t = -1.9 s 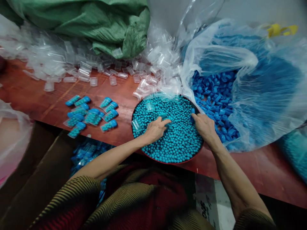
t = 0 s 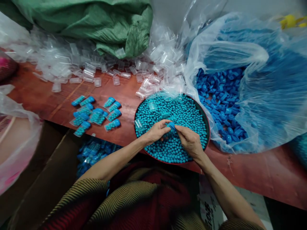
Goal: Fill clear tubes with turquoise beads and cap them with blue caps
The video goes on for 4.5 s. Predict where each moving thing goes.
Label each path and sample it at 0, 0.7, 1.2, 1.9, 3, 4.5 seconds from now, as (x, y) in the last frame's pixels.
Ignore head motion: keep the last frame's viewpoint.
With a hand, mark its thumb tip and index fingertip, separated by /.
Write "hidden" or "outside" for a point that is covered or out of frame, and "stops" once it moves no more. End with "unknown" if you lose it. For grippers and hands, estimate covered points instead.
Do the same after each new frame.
clear tube of turquoise beads: (169, 129) (169, 131) (167, 131) (149, 125) (108, 116) (108, 116)
blue cap: (172, 127) (172, 129) (168, 127) (151, 124) (113, 117) (113, 117)
handful of blue caps: hidden hidden hidden hidden (222, 117) (198, 119)
left hand: (174, 128)/(173, 123) (172, 131)/(171, 126) (171, 130)/(172, 123) (150, 126)/(152, 121) (170, 127)/(170, 120) (172, 129)/(172, 123)
right hand: (177, 132)/(171, 127) (175, 129)/(177, 124) (161, 141)/(168, 122) (160, 142)/(164, 123) (213, 115)/(216, 110) (179, 117)/(180, 112)

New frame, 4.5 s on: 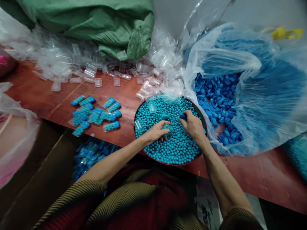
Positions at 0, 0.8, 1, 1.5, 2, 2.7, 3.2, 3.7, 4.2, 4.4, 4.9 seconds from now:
clear tube of turquoise beads: (165, 130) (169, 129) (169, 129) (168, 131) (169, 129) (171, 133) (157, 128) (126, 111) (128, 108) stops
blue cap: (183, 117) (172, 127) (172, 127) (170, 129) (174, 128) (173, 128) (159, 127) (141, 117) (124, 108) stops
clear tube of turquoise beads: hidden hidden hidden hidden hidden hidden (163, 118) (162, 118) (166, 124) (167, 128) (165, 131)
left hand: (171, 130)/(171, 125) (172, 132)/(172, 122) (172, 133)/(172, 120) (171, 132)/(172, 125) (174, 130)/(174, 122) (174, 130)/(174, 126) (157, 128)/(158, 124) (129, 114)/(129, 106) (167, 126)/(169, 127) (168, 129)/(168, 130) (168, 127)/(167, 128)
right hand: (178, 119)/(178, 115) (175, 130)/(170, 126) (175, 129)/(171, 127) (175, 133)/(169, 131) (179, 126)/(178, 116) (163, 140)/(172, 122) (158, 141)/(162, 121) (164, 120)/(161, 117) (167, 128)/(167, 122) (167, 132)/(170, 130) (170, 134)/(168, 134)

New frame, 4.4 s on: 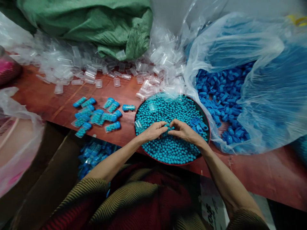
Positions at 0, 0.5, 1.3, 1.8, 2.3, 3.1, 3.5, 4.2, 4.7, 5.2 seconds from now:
clear tube of turquoise beads: (168, 128) (166, 131) (166, 130) (161, 129) (162, 127) (164, 132) (165, 131) (165, 133) stops
blue cap: hidden hidden (189, 122) (171, 124) (172, 122) (167, 129) (170, 129) (167, 128) stops
left hand: (169, 129)/(170, 129) (169, 126)/(168, 127) (170, 130)/(171, 126) (163, 128)/(164, 124) (164, 129)/(164, 123) (167, 132)/(169, 126) (169, 132)/(170, 126) (167, 134)/(169, 122) (167, 135)/(170, 122) (169, 133)/(169, 126)
right hand: (168, 132)/(171, 130) (172, 133)/(169, 133) (188, 125)/(188, 122) (180, 126)/(175, 118) (173, 123)/(167, 117) (171, 133)/(165, 131) (175, 134)/(172, 123) (158, 141)/(167, 121) (171, 130)/(167, 125) (158, 141)/(167, 122)

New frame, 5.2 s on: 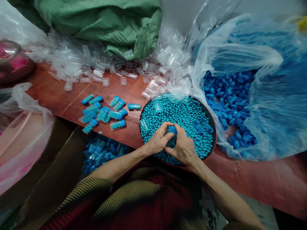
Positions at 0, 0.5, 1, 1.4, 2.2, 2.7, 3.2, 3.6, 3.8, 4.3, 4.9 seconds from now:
clear tube of turquoise beads: (171, 135) (170, 135) (116, 110) (119, 118) stops
blue cap: (172, 130) (170, 130) (123, 111) (123, 117) stops
clear plastic tube: (144, 125) (144, 125) (143, 124) (158, 125) (171, 126) (171, 126) hidden hidden hidden hidden hidden
clear plastic tube: hidden hidden hidden (159, 99) (173, 113) (164, 112) (171, 125) hidden hidden hidden hidden
left hand: (174, 134)/(175, 127) (172, 131)/(172, 128) (123, 109)/(123, 99) (156, 108)/(163, 106) (176, 117)/(177, 114) (169, 112)/(168, 109) (169, 135)/(172, 129) (167, 136)/(170, 129) (163, 132)/(165, 125) (160, 132)/(163, 125) (166, 131)/(170, 118)
right hand: (163, 141)/(173, 122) (161, 141)/(170, 122) (144, 133)/(143, 120) (161, 127)/(158, 124) (178, 116)/(176, 112) (180, 118)/(180, 114) (174, 127)/(167, 123) (158, 111)/(157, 102) (161, 110)/(158, 107) (159, 108)/(158, 102) (175, 122)/(170, 121)

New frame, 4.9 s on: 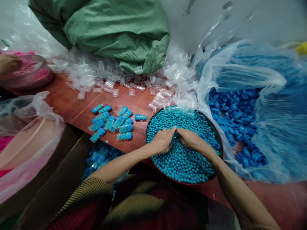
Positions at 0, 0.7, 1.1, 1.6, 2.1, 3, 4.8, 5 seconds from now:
left hand: (172, 144)/(176, 131) (172, 146)/(177, 135) (174, 148)/(178, 134) (175, 146)/(176, 134) (180, 151)/(184, 129) (164, 135)/(166, 118) unknown
right hand: (181, 134)/(176, 133) (180, 134)/(174, 130) (170, 112)/(168, 106) (178, 123)/(177, 120) (185, 135)/(181, 128) (172, 164)/(166, 152) (190, 119)/(180, 120) (189, 117)/(185, 118)

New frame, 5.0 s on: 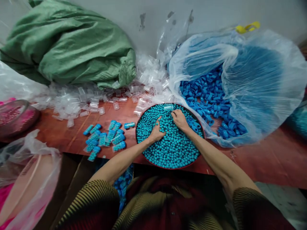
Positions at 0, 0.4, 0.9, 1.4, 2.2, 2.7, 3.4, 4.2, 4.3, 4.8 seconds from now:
blue cap: hidden hidden hidden hidden (183, 131) (176, 127) (169, 126) (166, 130) stops
clear plastic tube: (168, 108) (170, 110) (172, 111) stops
right hand: (169, 113)/(167, 114) (167, 109)/(163, 114) (170, 116)/(166, 113) (169, 132)/(166, 130) (181, 126)/(180, 123) (177, 131)/(175, 127) (173, 130)/(168, 125) (169, 132)/(166, 132) stops

